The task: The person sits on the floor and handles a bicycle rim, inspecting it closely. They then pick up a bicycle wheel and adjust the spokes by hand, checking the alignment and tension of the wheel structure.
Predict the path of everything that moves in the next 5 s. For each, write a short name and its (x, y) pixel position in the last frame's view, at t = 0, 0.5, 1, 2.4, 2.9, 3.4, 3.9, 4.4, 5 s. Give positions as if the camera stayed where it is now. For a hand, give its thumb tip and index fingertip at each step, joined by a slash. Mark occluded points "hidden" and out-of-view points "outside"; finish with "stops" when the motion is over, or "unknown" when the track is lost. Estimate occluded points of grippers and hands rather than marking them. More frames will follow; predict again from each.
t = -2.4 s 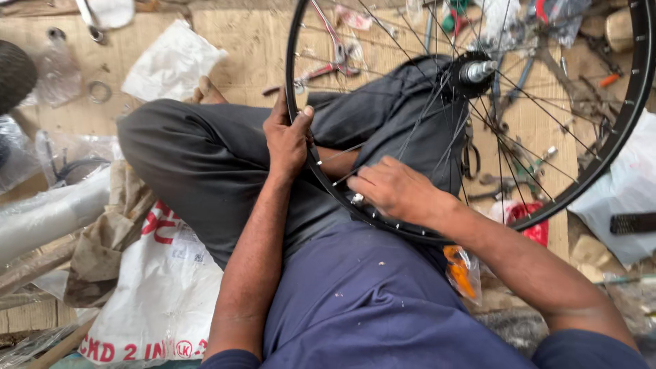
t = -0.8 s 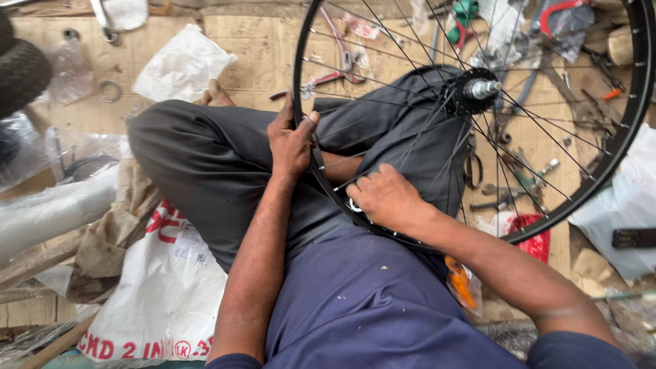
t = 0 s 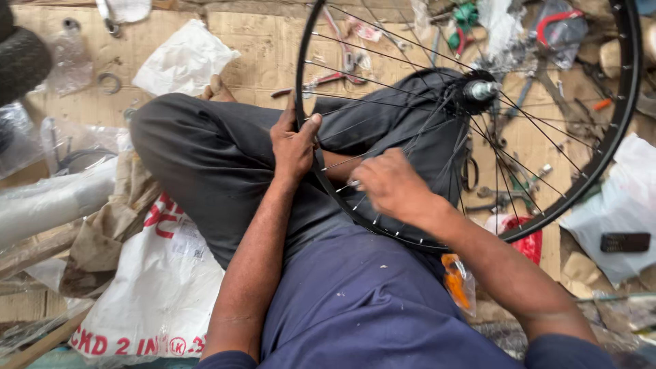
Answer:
small round silver spoke wrench: (355, 184) (356, 201) (354, 205) (357, 202) (360, 205) (356, 201) stops
right hand: (361, 186)/(357, 181) (363, 196)/(362, 192) (367, 202)/(356, 192) (363, 223)/(364, 210) (371, 217)/(366, 207) (359, 203)/(355, 193) (370, 195)/(364, 190) (367, 196)/(362, 192) (367, 205)/(360, 198)

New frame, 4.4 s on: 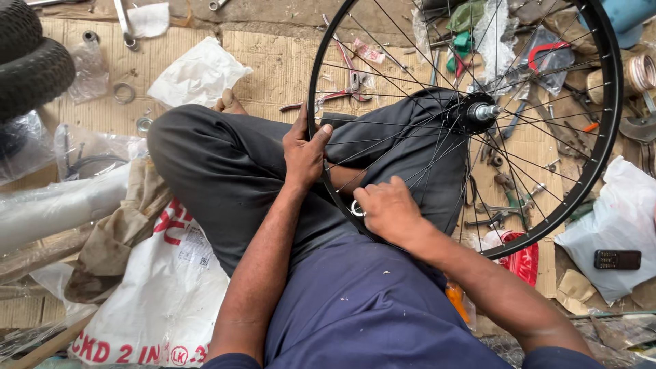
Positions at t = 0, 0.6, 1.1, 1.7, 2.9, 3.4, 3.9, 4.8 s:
small round silver spoke wrench: (359, 208) (359, 205) (359, 206) (361, 209) (346, 195) (352, 194) (350, 198) hidden
right hand: (368, 206)/(363, 201) (369, 214)/(363, 207) (370, 218)/(362, 210) (373, 223)/(367, 219) (352, 199)/(346, 190) (357, 213)/(351, 198) (362, 215)/(360, 205) (352, 210)/(355, 203)

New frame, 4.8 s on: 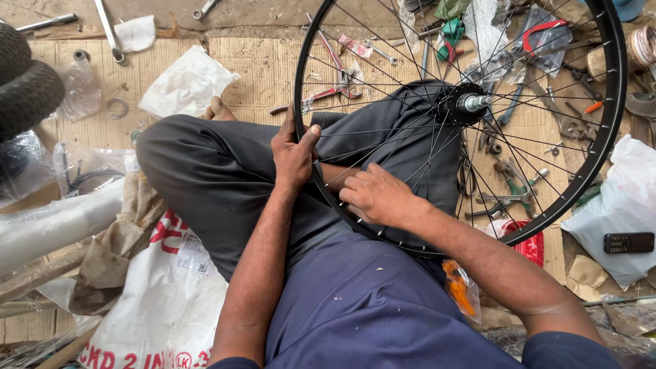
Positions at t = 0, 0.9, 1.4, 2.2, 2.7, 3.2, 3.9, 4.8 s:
right hand: (351, 208)/(353, 201) (348, 189)/(349, 180) (356, 192)/(353, 188) (357, 190)/(353, 184) (355, 194)/(345, 188) (350, 205)/(344, 196) (352, 207)/(350, 196) (360, 194)/(353, 188)

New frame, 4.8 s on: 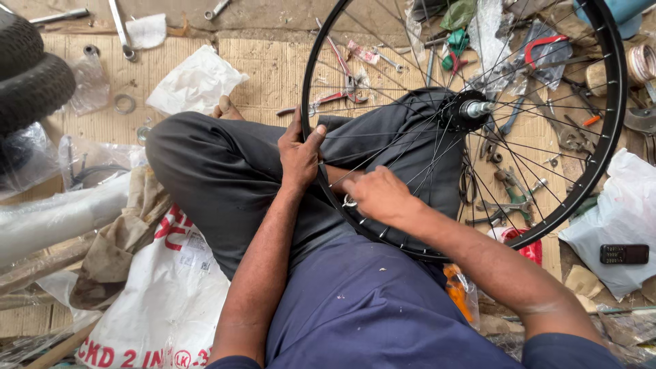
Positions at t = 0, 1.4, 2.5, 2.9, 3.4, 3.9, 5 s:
right hand: (363, 197)/(356, 191) (355, 200)/(341, 192) (355, 195)/(352, 189) (357, 213)/(350, 191) (360, 206)/(361, 199) (348, 202)/(358, 189) (352, 197)/(356, 193)

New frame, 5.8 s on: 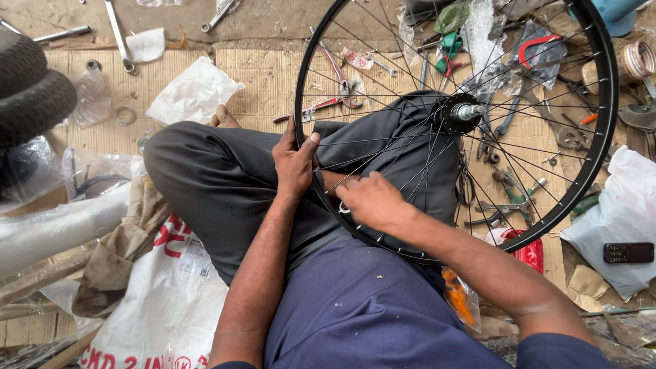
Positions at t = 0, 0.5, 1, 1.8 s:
small round silver spoke wrench: (345, 207) (345, 195) (336, 192) (345, 204)

